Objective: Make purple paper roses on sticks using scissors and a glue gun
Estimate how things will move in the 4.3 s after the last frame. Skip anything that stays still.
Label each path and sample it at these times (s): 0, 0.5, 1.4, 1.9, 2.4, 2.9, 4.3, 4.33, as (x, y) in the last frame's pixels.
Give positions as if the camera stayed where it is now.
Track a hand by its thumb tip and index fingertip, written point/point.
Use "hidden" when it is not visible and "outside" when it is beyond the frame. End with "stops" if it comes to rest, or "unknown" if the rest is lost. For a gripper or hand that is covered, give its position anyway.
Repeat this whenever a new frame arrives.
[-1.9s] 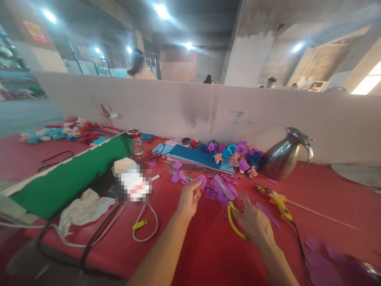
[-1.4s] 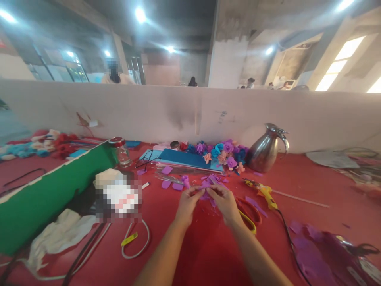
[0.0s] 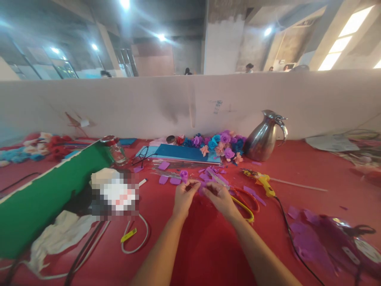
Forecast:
yellow hot glue gun: (263, 181) (263, 181) (261, 176) (261, 176) (240, 187) (226, 201) stops
purple paper rose on a stick: (184, 176) (183, 175) (185, 173) (188, 176) (189, 176) (192, 176) stops
purple paper petal: (202, 187) (202, 185) (205, 191) (204, 195) (202, 197) stops
left hand: (200, 183)/(199, 184) (202, 184)/(201, 184) (205, 191)/(198, 190) (205, 193)/(198, 192) (205, 194)/(198, 195) (201, 197)/(201, 198) stops
right hand: (204, 187)/(206, 191) (205, 186)/(206, 186) (258, 181)/(263, 182) (256, 178)/(260, 184) (235, 195)/(239, 194) (227, 210)/(225, 199) (229, 210)/(227, 201) (229, 210)/(228, 201)

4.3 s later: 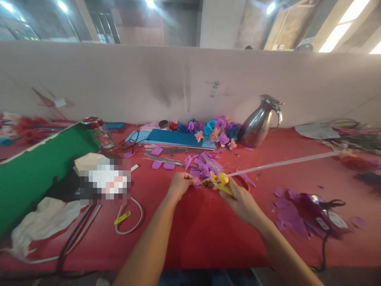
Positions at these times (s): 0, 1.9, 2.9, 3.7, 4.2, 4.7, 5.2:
yellow hot glue gun: (220, 183) (248, 164) stops
purple paper rose on a stick: (188, 162) (192, 158) (196, 160) stops
purple paper petal: (196, 182) (206, 159) (204, 160) (202, 162) hidden hidden hidden
left hand: (196, 181)/(194, 183) (194, 167)/(196, 170) (198, 167)/(200, 166) stops
right hand: (222, 192)/(221, 185) (211, 157)/(210, 159) (207, 157)/(202, 159) (207, 158)/(200, 160) (204, 165)/(200, 157) (201, 163)/(199, 158) (204, 166)/(200, 159)

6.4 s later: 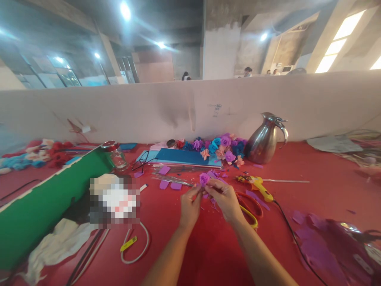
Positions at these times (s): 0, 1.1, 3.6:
purple paper rose on a stick: (204, 180) (209, 184) (197, 176)
left hand: (203, 191)/(208, 185) (206, 193)/(212, 188) (198, 186)/(196, 184)

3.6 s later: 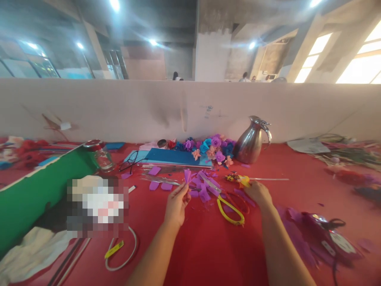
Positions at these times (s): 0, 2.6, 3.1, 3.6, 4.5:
yellow hot glue gun: hidden (220, 181) (221, 180) (221, 180) (252, 190)

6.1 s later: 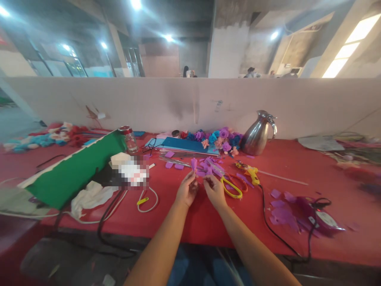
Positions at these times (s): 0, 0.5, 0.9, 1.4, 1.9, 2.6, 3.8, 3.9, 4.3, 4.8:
yellow hot glue gun: (250, 171) (250, 171) (250, 171) (250, 171) (250, 171) (250, 171) (250, 171) (250, 171) (249, 171) (249, 163)
left hand: (197, 176)/(195, 174) (200, 171)/(199, 169) (201, 173)/(201, 171) (197, 170)/(197, 169) (198, 170)/(198, 168) (198, 172)/(199, 168) (200, 171)/(199, 169) (199, 171)/(197, 169) (194, 167)/(192, 168) (194, 168)/(193, 168)
right hand: (203, 182)/(202, 181) (202, 168)/(200, 168) (201, 168)/(200, 170) (200, 169)/(197, 171) (199, 169)/(197, 171) (199, 170)/(199, 173) (200, 169)/(200, 173) (201, 169)/(201, 172) (247, 173)/(254, 175) (242, 170)/(243, 172)

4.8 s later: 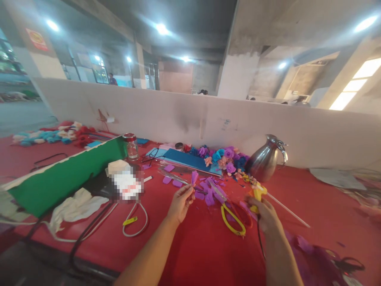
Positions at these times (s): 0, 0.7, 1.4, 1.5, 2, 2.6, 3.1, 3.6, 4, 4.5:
yellow hot glue gun: (257, 191) (220, 190) (217, 191) (217, 191) (217, 191) (219, 191) (227, 190) (255, 198) (258, 200) (258, 200)
purple paper rose on a stick: (194, 178) (196, 177) (197, 177) (197, 177) (197, 177) (196, 177) (197, 178) (197, 177) (197, 177) (202, 180)
right hand: (248, 198)/(248, 200) (215, 197)/(215, 192) unknown

